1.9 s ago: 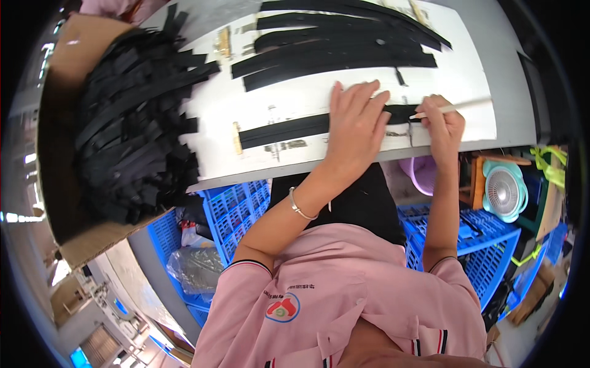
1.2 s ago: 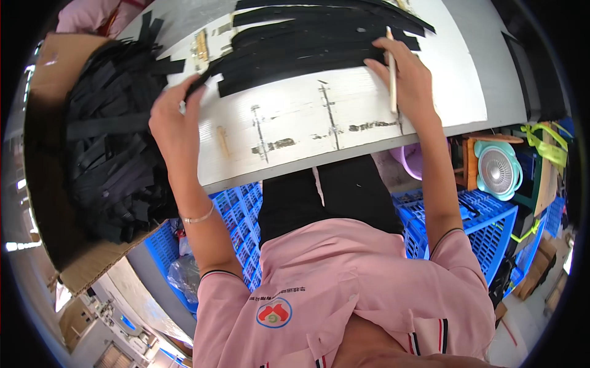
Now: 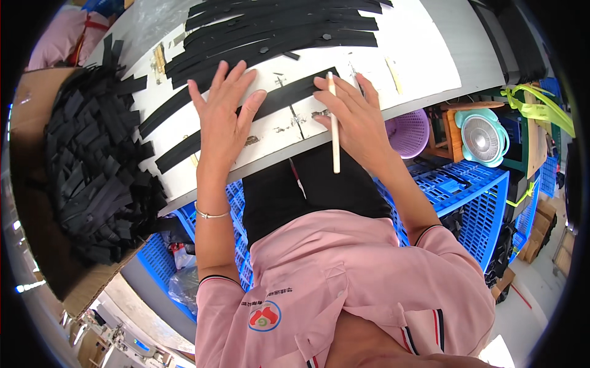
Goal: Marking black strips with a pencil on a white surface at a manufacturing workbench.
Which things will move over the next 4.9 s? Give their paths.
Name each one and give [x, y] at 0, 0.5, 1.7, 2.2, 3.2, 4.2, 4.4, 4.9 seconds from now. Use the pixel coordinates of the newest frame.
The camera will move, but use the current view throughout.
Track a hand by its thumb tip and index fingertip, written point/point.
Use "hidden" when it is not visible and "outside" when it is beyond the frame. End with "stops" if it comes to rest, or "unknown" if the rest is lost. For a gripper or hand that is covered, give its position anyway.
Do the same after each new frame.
white pencil: [334, 122] [388, 124] [264, 99] [262, 105] [337, 76] [332, 81] [328, 80] [405, 63]
black zipper strip: [245, 115] [280, 109] hidden hidden [280, 110] [277, 111] [277, 109] [294, 103]
left hand: [266, 99]/[253, 74] [281, 155]/[254, 123] unknown
right hand: [317, 118]/[320, 97] [376, 105]/[378, 87] [229, 117]/[232, 114] [229, 124]/[233, 121] [296, 80]/[299, 87] [294, 91]/[298, 100] [297, 96]/[301, 105] [372, 59]/[366, 69]

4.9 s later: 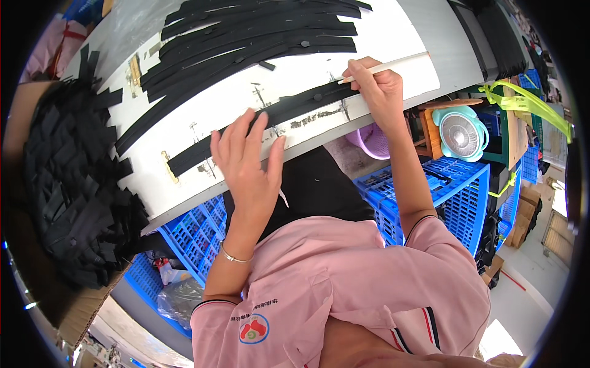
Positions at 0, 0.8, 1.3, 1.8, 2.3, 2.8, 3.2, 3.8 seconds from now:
white pencil: [383, 67] [380, 70] [382, 72] [343, 67] [370, 118] [356, 162] [367, 165] [394, 147]
black zipper strip: [272, 113] [266, 118] [268, 112] [254, 69] [249, 58] stops
black zipper strip: [225, 63] [225, 63] [225, 63] [218, 77] [236, 133] [239, 121] [244, 144] [257, 135]
left hand: [280, 141]/[267, 118] [327, 100]/[327, 91] [300, 90]/[295, 73] [233, 75]/[227, 66] [297, 117]/[293, 101] [294, 117]/[290, 97] [301, 159]/[315, 147] [312, 137]/[305, 129]
right hand: [350, 65]/[344, 75] [344, 71]/[339, 81] [344, 75]/[340, 85] [315, 69]/[325, 48] [338, 115]/[345, 89] [335, 150]/[332, 146] [338, 145]/[330, 136] [360, 110]/[358, 106]

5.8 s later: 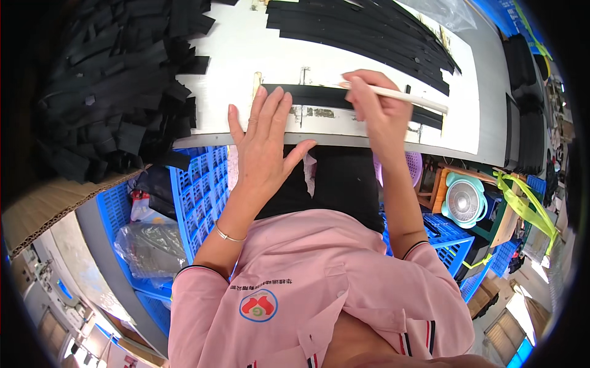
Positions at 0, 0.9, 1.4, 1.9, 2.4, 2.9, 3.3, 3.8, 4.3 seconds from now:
white pencil: [394, 95] [350, 89] [417, 102] [411, 101] [409, 102] [402, 101] [455, 117] [448, 113] [442, 111]
left hand: [308, 143]/[287, 98] [310, 143]/[288, 97] [306, 143]/[284, 99] [342, 153]/[327, 99] [361, 150]/[357, 108] [358, 148]/[355, 108] [355, 143]/[355, 108] [406, 119]/[409, 114] [404, 118]/[408, 112]
right hand: [352, 81]/[344, 78] [309, 93]/[308, 92] [381, 90]/[373, 93] [380, 87]/[376, 91] [379, 90]/[375, 91] [374, 101]/[370, 108] [436, 103]/[427, 107] [426, 102]/[420, 105] [421, 106]/[416, 114]

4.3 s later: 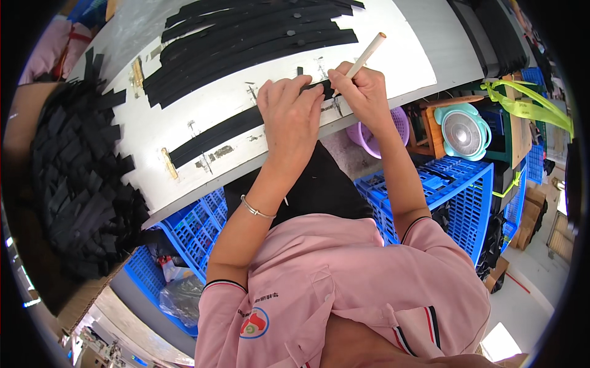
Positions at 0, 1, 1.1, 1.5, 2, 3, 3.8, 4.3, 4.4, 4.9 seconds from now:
white pencil: [360, 63] [386, 65] [384, 64] [385, 64] [308, 137] [382, 109] [239, 111] [231, 114] [235, 112] [309, 82]
black zipper strip: [261, 115] [245, 65] stops
black zipper strip: hidden hidden hidden [93, 198] [217, 127] [258, 113] [250, 118] [251, 120] [253, 119] [255, 117]
left hand: [320, 98]/[320, 90] [138, 184]/[129, 157] [110, 209]/[89, 186] [141, 159]/[135, 144] [290, 123]/[271, 85] [228, 165]/[196, 145] [235, 165]/[201, 146] [233, 165]/[199, 146] stops
right hand: [332, 74]/[333, 85] [359, 60]/[352, 66] [357, 59]/[350, 65] [358, 58]/[349, 63] [294, 120]/[289, 98] [364, 95]/[361, 73] [206, 129]/[211, 126] [204, 139]/[209, 138] [210, 137]/[211, 138] [272, 87]/[270, 95]

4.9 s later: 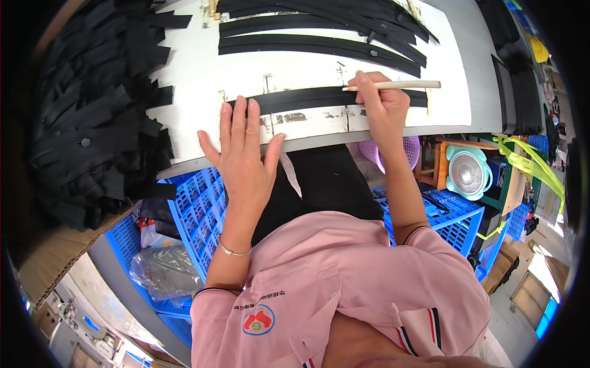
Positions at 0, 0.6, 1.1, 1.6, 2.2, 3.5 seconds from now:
white pencil: [392, 86] [387, 84] [384, 85] [430, 95] [432, 89] [441, 95]
black zipper strip: [327, 96] [331, 96] [331, 96] [334, 96] [337, 97] [325, 25]
left hand: [280, 138]/[253, 104] [320, 125]/[307, 91] [331, 103]/[332, 97] [326, 103]/[327, 96] [391, 103]/[392, 96] [367, 34]/[370, 1]
right hand: [358, 75]/[350, 82] [351, 76]/[347, 81] [351, 85]/[347, 93] [400, 89]/[389, 97] [409, 78]/[399, 83] [419, 84]/[409, 91]

